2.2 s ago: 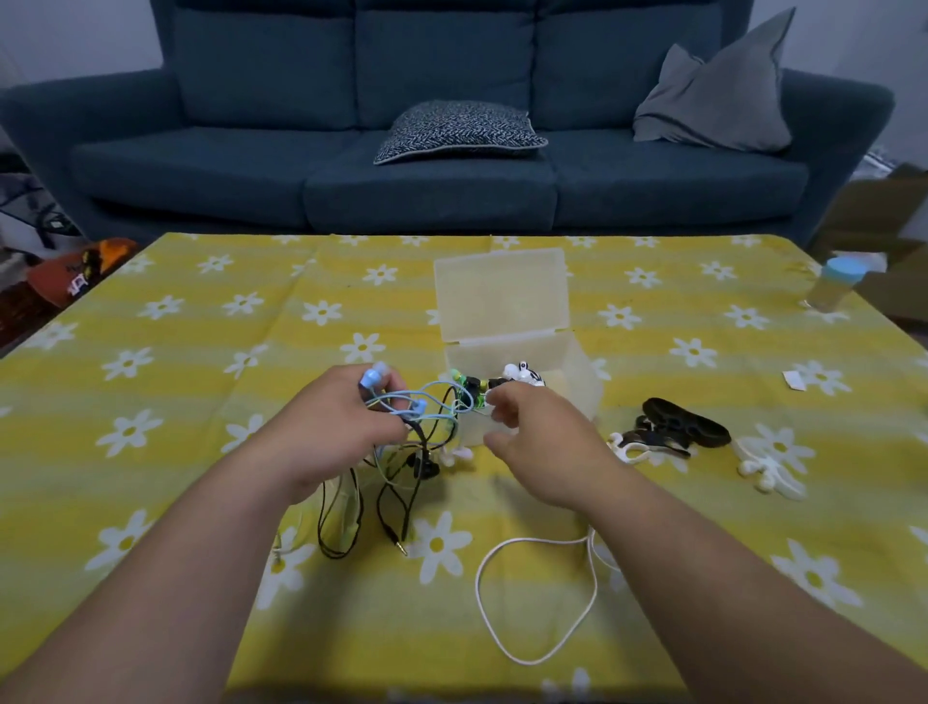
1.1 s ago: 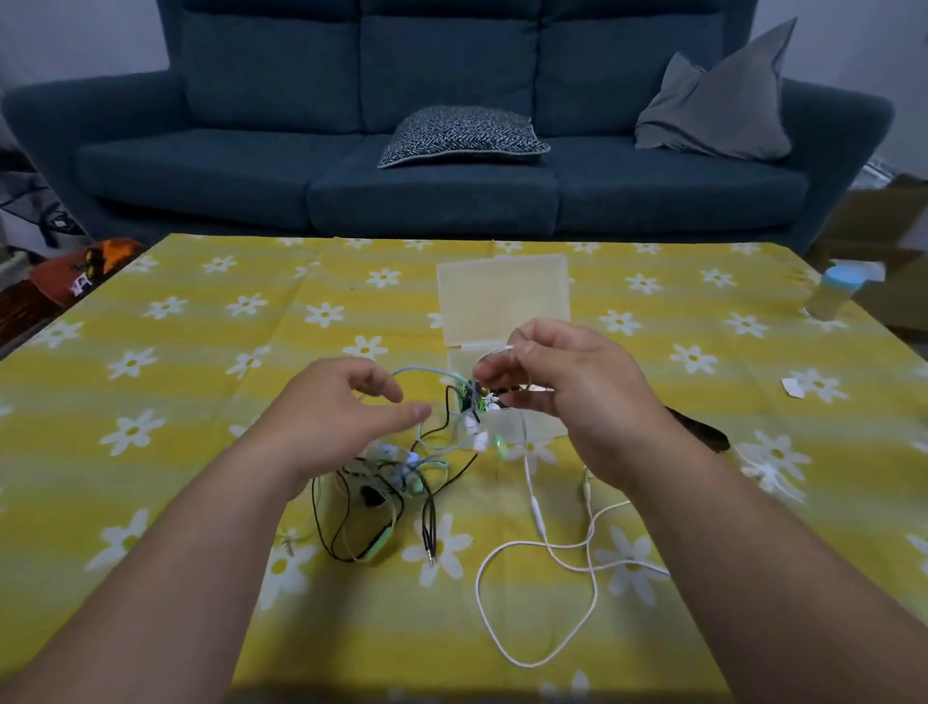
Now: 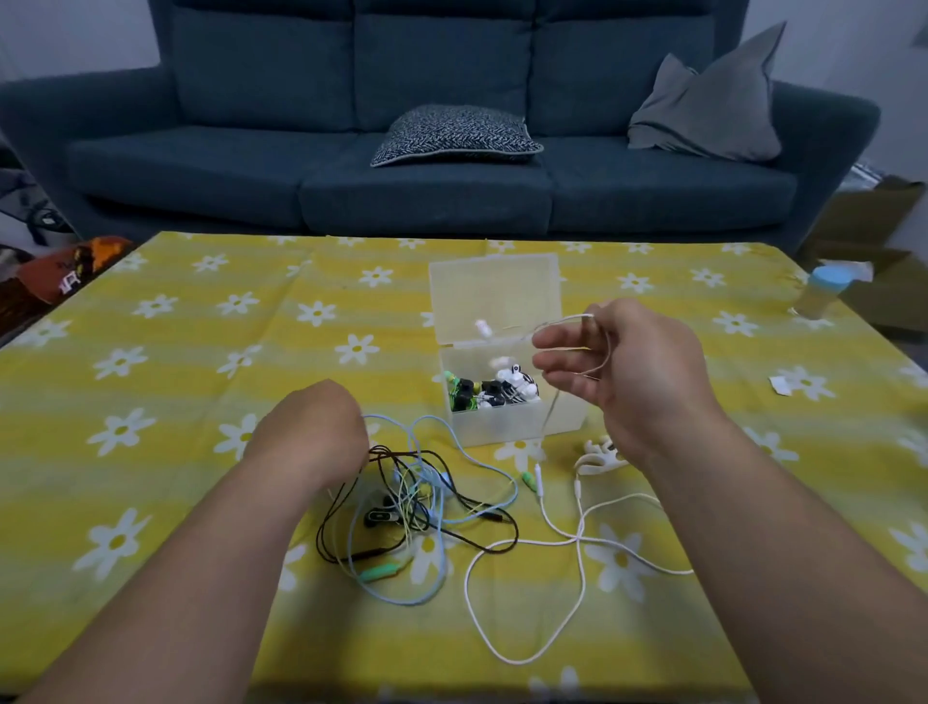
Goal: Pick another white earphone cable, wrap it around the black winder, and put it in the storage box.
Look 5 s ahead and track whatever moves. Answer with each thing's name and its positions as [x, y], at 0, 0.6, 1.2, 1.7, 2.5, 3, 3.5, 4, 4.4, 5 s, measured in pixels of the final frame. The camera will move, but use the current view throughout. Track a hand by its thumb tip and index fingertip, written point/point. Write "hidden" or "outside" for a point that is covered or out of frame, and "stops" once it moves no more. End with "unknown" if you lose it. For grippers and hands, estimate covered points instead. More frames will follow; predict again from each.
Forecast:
white earphone cable: [558, 530] [586, 542] [617, 494] [603, 502] [596, 520] [604, 525] [608, 518] [596, 516] stops
black cable winder: [678, 423] [678, 423] [678, 423] [678, 423] [621, 424] [565, 421] [555, 386] [574, 397] [589, 392] [573, 388]
tangle of blue, black and green earphones: [403, 508] [406, 471] stops
left hand: [333, 437]/[350, 453] [565, 433]/[565, 360] [579, 408]/[586, 431] [594, 509]/[592, 521] [523, 442]/[558, 447] [567, 423]/[571, 408] [557, 403]/[564, 371] [564, 401]/[552, 337] [583, 407]/[590, 361] [588, 406]/[575, 346]
right hand: [592, 320]/[570, 329] [583, 421]/[586, 439] [693, 414]/[685, 431] [682, 439]/[690, 413] [639, 397]/[616, 393] [604, 419]/[586, 370] [600, 399]/[609, 401] [593, 387]/[600, 395] [604, 381]/[608, 389] [598, 373]/[601, 383]

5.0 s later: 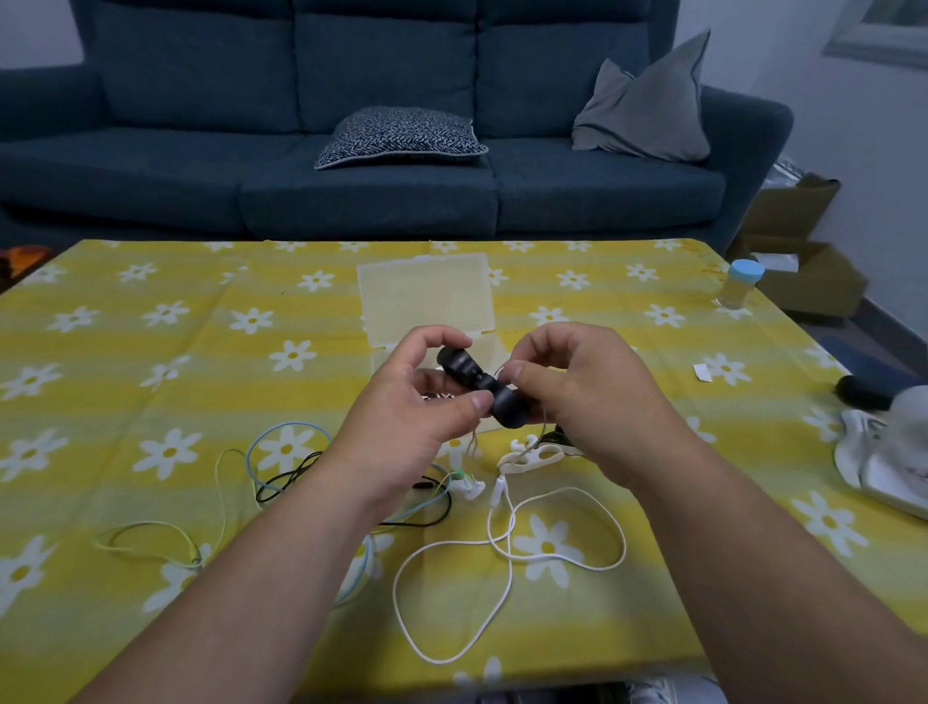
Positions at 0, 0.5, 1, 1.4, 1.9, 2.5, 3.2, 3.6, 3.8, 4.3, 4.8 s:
black cable winder: [483, 385] [483, 382] [477, 387] [483, 397] [454, 372] [439, 379] [473, 398] [485, 412] [482, 410] [482, 407] [489, 449]
left hand: [496, 401]/[482, 344] [475, 376]/[467, 343] [469, 387]/[482, 359] [493, 399]/[496, 385] [459, 364]/[466, 362] [443, 360]/[458, 358] [456, 393]/[487, 379] [482, 425]/[511, 381] [460, 417]/[488, 386] [468, 404]/[484, 377] [492, 461]/[513, 424]
right hand: [509, 369]/[511, 378] [522, 365]/[519, 378] [512, 366]/[508, 384] [509, 364]/[506, 387] [486, 440]/[486, 401] [461, 410]/[458, 426] [497, 392]/[486, 389] [503, 387]/[488, 385] [503, 385]/[490, 381] [503, 387]/[507, 392] [533, 363]/[535, 372]

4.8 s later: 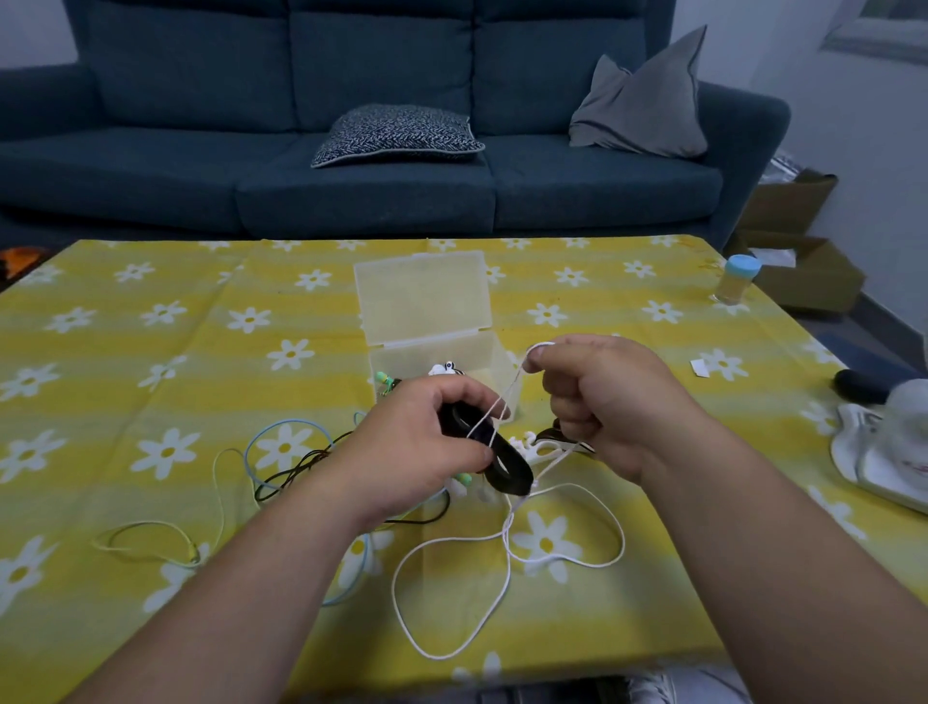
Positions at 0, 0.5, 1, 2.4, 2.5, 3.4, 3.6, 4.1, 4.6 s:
white earphone cable: [510, 502] [551, 509] [532, 488] [508, 493] [509, 497] [502, 503] [498, 506] [500, 492] [503, 471]
black cable winder: [486, 446] [490, 474] [453, 421] [484, 439] [497, 449] [442, 367] [440, 373] [467, 405] [496, 444]
left hand: [489, 457]/[510, 420] [494, 466]/[520, 441] [468, 411]/[463, 383] [484, 434]/[509, 410] [496, 440]/[519, 419] [433, 360]/[435, 344] [429, 361]/[434, 349] [466, 402]/[472, 384] [494, 434]/[504, 421]
right hand: [530, 359]/[532, 368] [569, 322]/[537, 331] [610, 310]/[586, 323] [554, 322]/[551, 344] [550, 321]/[546, 343] [467, 430]/[466, 460] [463, 435]/[462, 468] [511, 338]/[500, 362] [503, 341]/[512, 374]

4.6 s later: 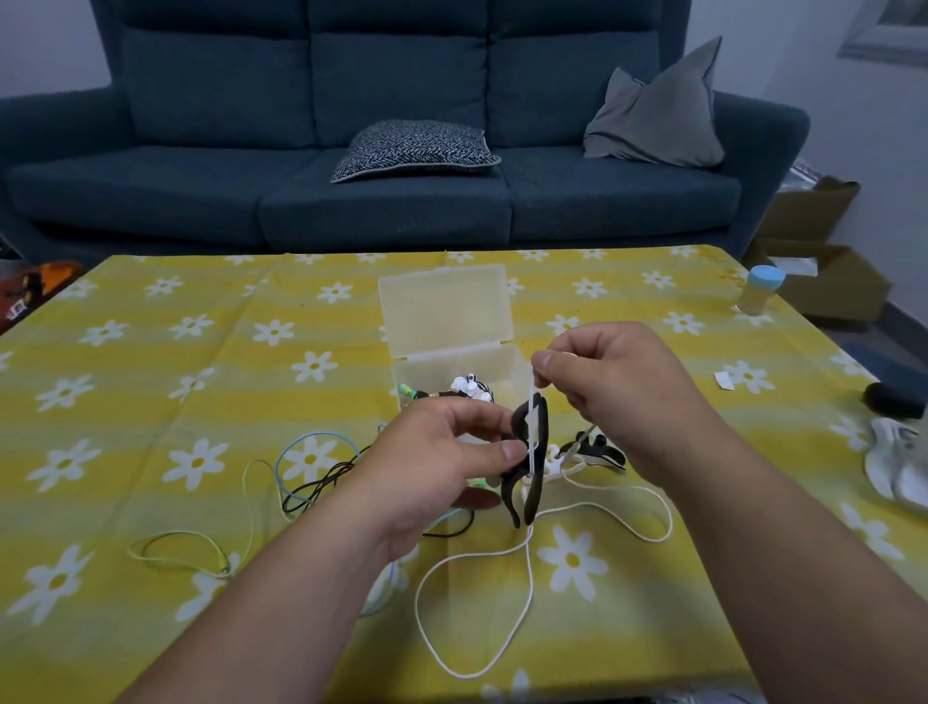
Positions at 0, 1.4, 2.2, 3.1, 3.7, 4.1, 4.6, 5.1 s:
white earphone cable: [534, 486] [492, 436] [531, 451] [468, 413] [512, 447] [540, 458] [495, 386] [459, 395]
black cable winder: [526, 459] [465, 389] [523, 447] [452, 386] [499, 452] [531, 462] [488, 383] [446, 374]
left hand: [524, 449]/[534, 436] [460, 380]/[462, 367] [516, 441]/[530, 422] [441, 374]/[446, 370] [502, 442]/[506, 430] [522, 449]/[531, 438] [480, 382]/[482, 359] [437, 363]/[440, 359]
right hand: [532, 356]/[541, 389] [493, 429]/[500, 472] [523, 371]/[548, 401] [478, 429]/[483, 473] [526, 375]/[529, 391] [561, 342]/[556, 353] [508, 422]/[507, 436] [484, 451]/[482, 489]

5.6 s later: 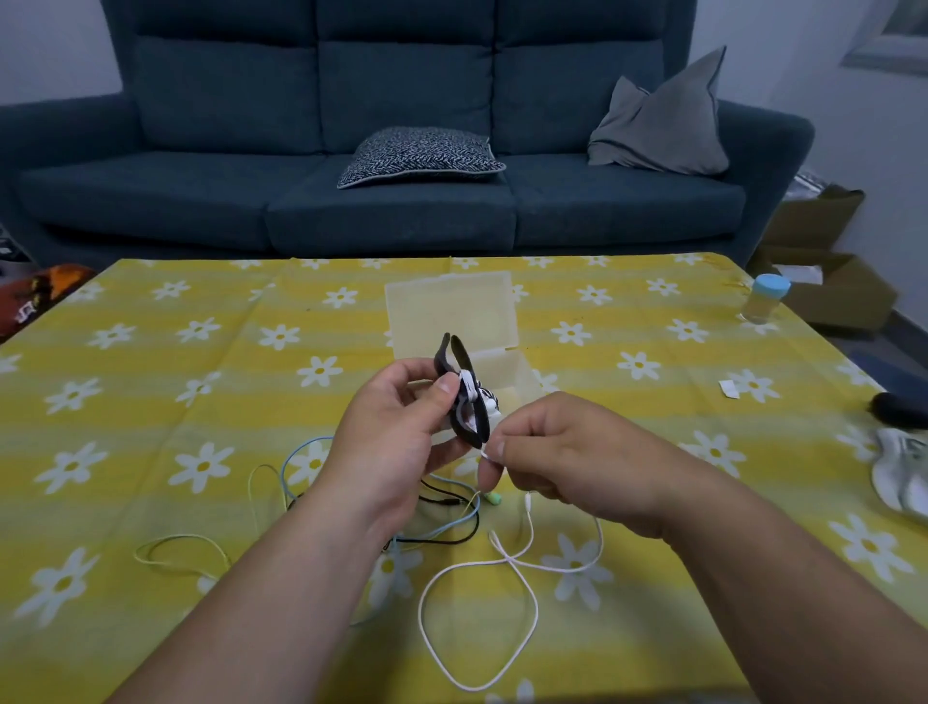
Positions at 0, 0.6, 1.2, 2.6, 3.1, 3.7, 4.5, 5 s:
white earphone cable: [470, 398] [503, 421] [539, 439] [527, 457] [548, 430] [474, 382] [464, 382] [503, 422]
black cable winder: [463, 392] [493, 421] [533, 438] [518, 458] [544, 433] [471, 384] [459, 380] [496, 421]
left hand: [455, 375]/[460, 369] [492, 417]/[498, 401] [526, 434]/[534, 415] [524, 453]/[529, 426] [537, 435]/[547, 409] [460, 377]/[462, 364] [450, 371]/[452, 364] [492, 416]/[496, 403]
right hand: [486, 447]/[486, 492] [523, 391]/[516, 423] [534, 386]/[543, 418] [566, 345]/[563, 371] [557, 385]/[557, 402] [500, 449]/[500, 481] [512, 423]/[517, 461] [527, 383]/[520, 409]

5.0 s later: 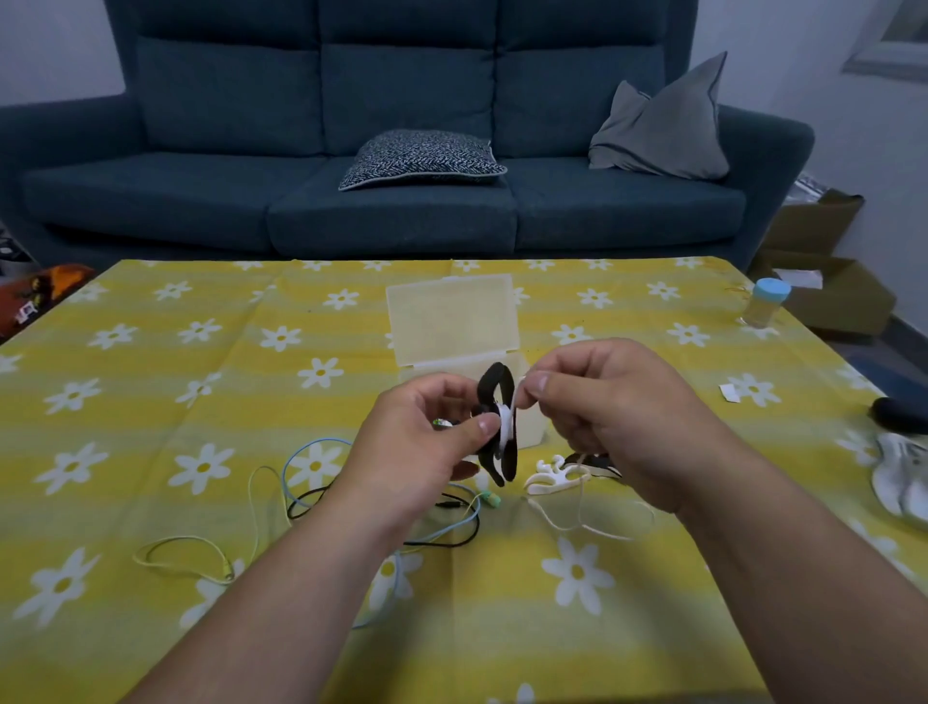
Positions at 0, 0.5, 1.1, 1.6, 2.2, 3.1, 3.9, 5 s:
white earphone cable: [505, 425] [539, 453] [475, 385] [470, 386] [511, 451] [469, 386] [472, 400] [534, 450]
black cable winder: [497, 424] [533, 457] [474, 388] [469, 388] [502, 449] [467, 386] [471, 403] [525, 453]
left hand: [494, 419]/[498, 406] [533, 445]/[540, 429] [469, 380]/[468, 368] [460, 381]/[457, 374] [501, 446]/[502, 430] [456, 379]/[456, 372] [465, 388]/[470, 386] [521, 439]/[532, 429]
right hand: [529, 386]/[522, 413] [538, 374]/[548, 399] [507, 430]/[507, 475] [506, 423]/[509, 469] [541, 368]/[539, 404] [489, 459]/[494, 505] [505, 490]/[533, 535] [547, 362]/[555, 405]

